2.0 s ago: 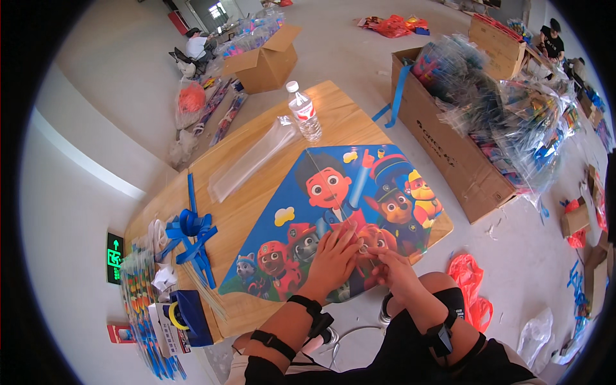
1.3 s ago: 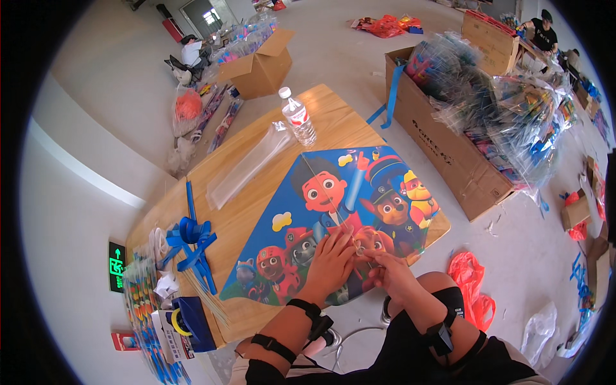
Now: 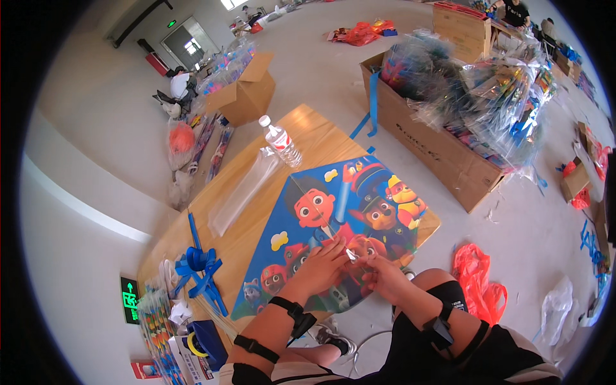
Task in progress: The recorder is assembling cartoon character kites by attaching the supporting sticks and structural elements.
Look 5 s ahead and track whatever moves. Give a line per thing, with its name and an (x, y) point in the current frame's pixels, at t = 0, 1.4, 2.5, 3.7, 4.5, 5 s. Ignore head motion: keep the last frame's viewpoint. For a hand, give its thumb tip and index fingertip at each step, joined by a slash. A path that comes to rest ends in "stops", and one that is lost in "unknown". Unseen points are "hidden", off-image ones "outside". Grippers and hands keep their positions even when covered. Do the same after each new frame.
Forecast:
left hand: (339, 268)/(348, 256) (340, 275)/(360, 262) (333, 274)/(355, 260) (309, 280)/(304, 261) stops
right hand: (368, 259)/(361, 260) (373, 264)/(364, 265) (385, 259)/(380, 259) (307, 208)/(301, 189) (306, 201)/(306, 187) (329, 231)/(328, 216)

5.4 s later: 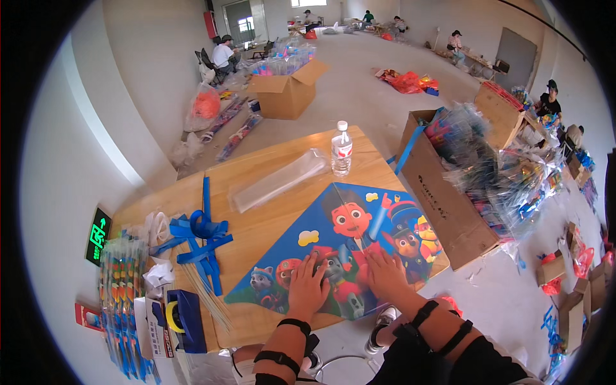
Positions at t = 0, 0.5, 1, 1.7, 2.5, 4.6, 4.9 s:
piece of clear tape: hidden hidden hidden hidden hidden (367, 329) (372, 317)
left hand: (325, 281)/(326, 262) (326, 280)/(326, 261) (316, 284)/(312, 265) (193, 348)/(191, 346) (155, 326)/(177, 332) (356, 324)/(367, 327) (366, 309)/(363, 304)
right hand: (370, 275)/(369, 256) (387, 310)/(387, 291) (417, 318)/(411, 309) (415, 308)/(408, 303) (418, 312)/(412, 307) (383, 338)/(378, 340) (385, 327)/(377, 328)

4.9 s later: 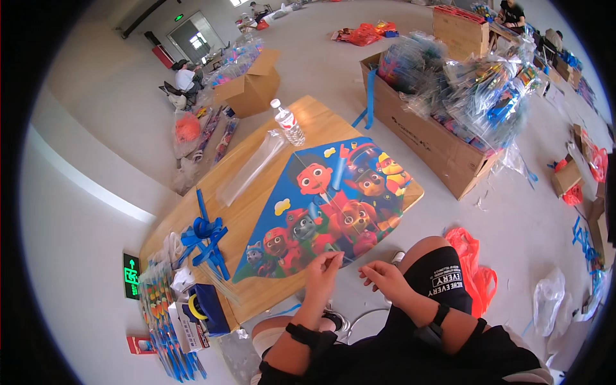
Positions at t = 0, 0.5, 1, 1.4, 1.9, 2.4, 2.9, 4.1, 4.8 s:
piece of clear tape: (350, 263) (353, 238) (355, 235) (353, 235) (354, 235) (355, 235) (354, 236) (360, 238) (363, 237)
left hand: (340, 256)/(340, 252) (350, 229)/(346, 227) (349, 227)/(345, 226) (348, 227)/(345, 227) (349, 228)/(344, 227) (350, 229)/(346, 227) (349, 228)/(342, 226) (354, 235)/(343, 226) (360, 258)/(352, 225)
right hand: (364, 270)/(360, 273) (360, 247)/(359, 253) (360, 241)/(361, 252) (359, 241)/(361, 252) (359, 243)/(360, 253) (359, 243)/(361, 253) (360, 243)/(361, 252) (374, 242)/(363, 253) (371, 242)/(366, 251)

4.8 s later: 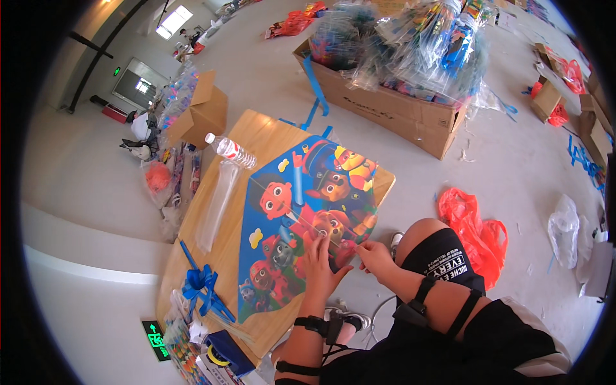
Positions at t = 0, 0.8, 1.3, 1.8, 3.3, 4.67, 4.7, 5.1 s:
left hand: (348, 266)/(328, 237) (344, 264)/(343, 250) (338, 257)/(332, 243) (342, 255)/(337, 240) (330, 268)/(326, 266) (327, 268)/(325, 268) (327, 268)/(326, 268) (333, 270)/(327, 270)
right hand: (356, 246)/(353, 256) (353, 244)/(348, 244) (354, 265)/(342, 242) (342, 257)/(329, 232) (403, 234)/(401, 234) (401, 238)/(398, 239) stops

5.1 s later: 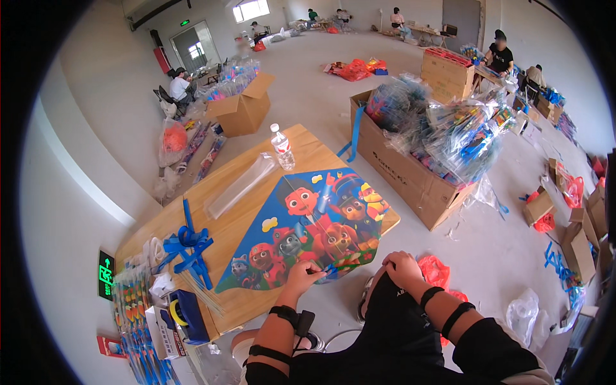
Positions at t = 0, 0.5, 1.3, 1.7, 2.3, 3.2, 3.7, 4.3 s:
blue cartoon-print kite sheet: (311, 226) (310, 225) (311, 224) (314, 225) (314, 223) (324, 191) (330, 214) (340, 298)
thin kite stick: (313, 218) (313, 218) (312, 217) (315, 217) (313, 213) (313, 181) (324, 213) (323, 291)
left hand: (325, 275)/(319, 274) (321, 267)/(316, 267) (323, 276)/(321, 273) (332, 277)/(332, 272) (359, 264)/(344, 239) (369, 260)/(362, 229) (394, 335)/(407, 310) (254, 297)/(251, 291)
right hand: (390, 264)/(387, 265) (389, 264)/(386, 265) (354, 256)/(339, 256) (358, 247)/(342, 240) (361, 242)/(342, 236) (378, 221)/(349, 216) (399, 249)/(368, 246) (369, 302)/(341, 305)

